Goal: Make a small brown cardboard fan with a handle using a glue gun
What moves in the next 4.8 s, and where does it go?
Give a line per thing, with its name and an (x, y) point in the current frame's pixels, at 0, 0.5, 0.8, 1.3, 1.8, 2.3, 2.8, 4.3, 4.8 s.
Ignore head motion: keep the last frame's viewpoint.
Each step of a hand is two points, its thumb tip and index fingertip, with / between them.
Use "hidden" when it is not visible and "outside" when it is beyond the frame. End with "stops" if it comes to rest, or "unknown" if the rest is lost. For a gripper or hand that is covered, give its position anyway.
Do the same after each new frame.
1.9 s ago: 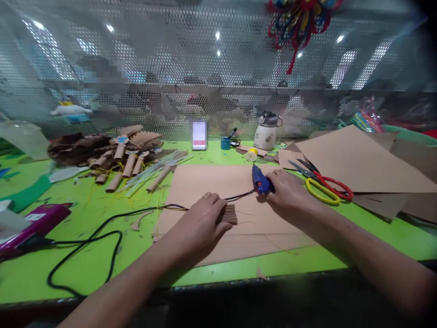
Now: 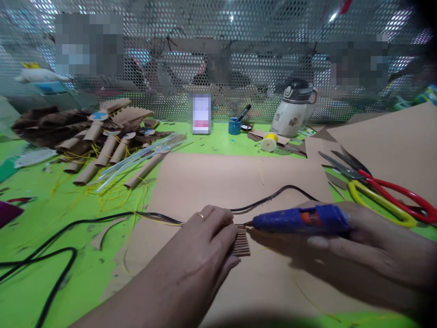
blue hot glue gun: (302, 220) (299, 220) (298, 218) (300, 219) (299, 219) (296, 219) (298, 218) (295, 221) (293, 220)
left hand: (238, 254)/(239, 247) (238, 252)/(240, 249) (237, 254)/(238, 251) (241, 255)/(247, 246) (241, 254)/(243, 250) (241, 253)/(241, 251) (239, 254)/(244, 244) (236, 257)/(241, 256) (236, 256)/(241, 257)
right hand: (318, 260)/(286, 224) (315, 260)/(280, 223) (311, 255)/(283, 232) (312, 247)/(294, 237) (307, 246)/(284, 226) (306, 250)/(282, 228) (309, 245)/(287, 231) (304, 246)/(282, 238) (305, 245)/(282, 237)

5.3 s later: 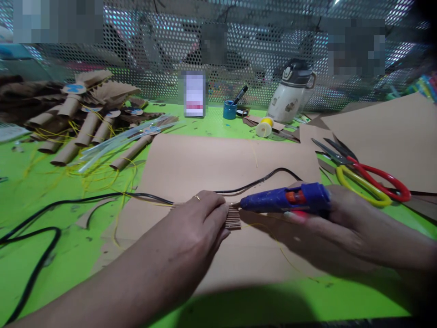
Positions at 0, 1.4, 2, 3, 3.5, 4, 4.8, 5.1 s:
blue hot glue gun: hidden (285, 198) (284, 202) (287, 202) (287, 205) (289, 205) (299, 204) (285, 205)

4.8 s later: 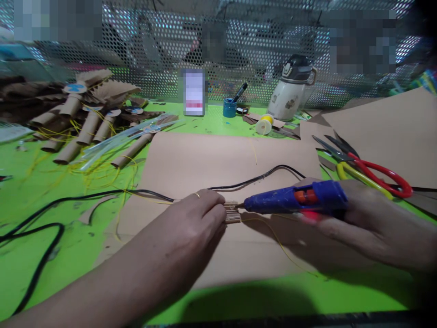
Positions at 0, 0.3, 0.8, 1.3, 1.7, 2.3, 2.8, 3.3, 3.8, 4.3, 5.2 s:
blue hot glue gun: (297, 199) (283, 200) (292, 200) (285, 199) (287, 200) (286, 202) (286, 204) (288, 204) (293, 207) (288, 206) (287, 204)
left hand: (221, 227)/(230, 234) (221, 227)/(229, 231) (222, 227)/(228, 231) (221, 228)/(230, 230) (221, 226)/(231, 228) (222, 226)/(231, 229) (224, 225)/(232, 228) (221, 224)/(230, 226) (221, 225)/(228, 228) (220, 226)/(229, 226) (222, 226)/(232, 222)
right hand: (306, 216)/(313, 227) (294, 223)/(277, 217) (301, 218)/(292, 219) (295, 217)/(282, 216) (297, 221)/(289, 219) (298, 222)/(281, 218) (298, 223)/(297, 228) (299, 222)/(302, 228) (307, 227)/(310, 234) (301, 225)/(291, 226) (300, 220)/(298, 228)

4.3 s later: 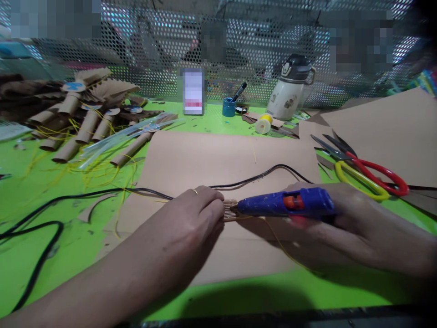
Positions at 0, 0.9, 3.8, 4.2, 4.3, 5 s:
left hand: (219, 224)/(228, 224) (221, 223)/(230, 220) (222, 223)/(237, 223) (220, 224)/(233, 226) (220, 224)/(231, 224) (220, 224)/(230, 224)

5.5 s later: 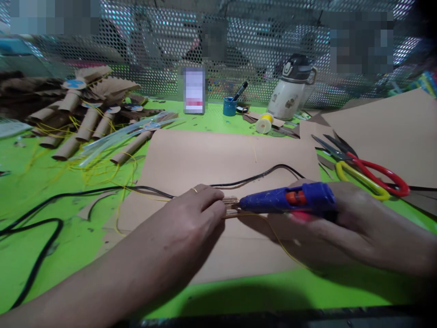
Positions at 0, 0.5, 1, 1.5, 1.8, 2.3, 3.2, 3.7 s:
blue hot glue gun: (289, 199) (288, 200) (287, 202) (282, 203) (288, 203) (282, 206) (294, 204) (292, 203)

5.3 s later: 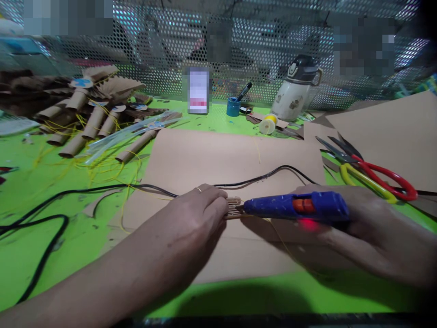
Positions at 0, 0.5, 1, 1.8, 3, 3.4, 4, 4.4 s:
right hand: (307, 225)/(300, 227) (308, 220)/(315, 233) (311, 222)/(311, 230) (308, 225)/(298, 225) (312, 229)/(306, 232) (314, 228)/(313, 235) (315, 222)/(326, 235) (311, 223)/(319, 234)

